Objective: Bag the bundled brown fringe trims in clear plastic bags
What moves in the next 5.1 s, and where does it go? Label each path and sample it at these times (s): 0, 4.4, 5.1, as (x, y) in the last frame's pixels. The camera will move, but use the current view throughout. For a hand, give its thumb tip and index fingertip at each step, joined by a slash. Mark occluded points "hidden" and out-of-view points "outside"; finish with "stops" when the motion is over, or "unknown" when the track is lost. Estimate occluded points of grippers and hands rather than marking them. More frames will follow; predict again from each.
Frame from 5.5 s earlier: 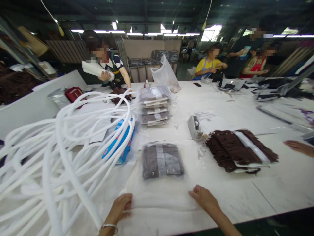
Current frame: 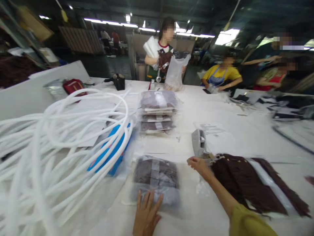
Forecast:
brown fringe bundle in clear plastic bag: (156, 180) (158, 95) (158, 95)
brown fringe bundle with white band: (258, 182) (249, 169) (160, 188)
left hand: (157, 213)/(162, 197) (158, 182)/(158, 177) (150, 207)/(153, 207)
right hand: (188, 161)/(188, 164) (296, 180)/(288, 170) (187, 197)/(191, 200)

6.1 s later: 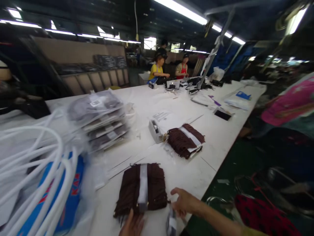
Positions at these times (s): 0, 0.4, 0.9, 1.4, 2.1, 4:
brown fringe bundle with white band: (142, 187) (142, 189) (143, 187) (143, 188) (145, 191) (120, 178)
small grey tag: (172, 224) (152, 188) (156, 187) (156, 187) (156, 187) hidden
small coil of cord in clear wrap: hidden (166, 226) (166, 226) (171, 231) (170, 216) hidden
left hand: (133, 210)/(135, 208) (135, 208)/(135, 207) (140, 206)/(142, 198) (158, 207)/(160, 204) (162, 201)/(163, 198) (109, 128)/(101, 118)
right hand: (170, 208)/(170, 196) (158, 181)/(157, 183) (169, 203)/(168, 205) (173, 224)/(169, 223) (173, 212)/(171, 208) (127, 138)/(125, 133)

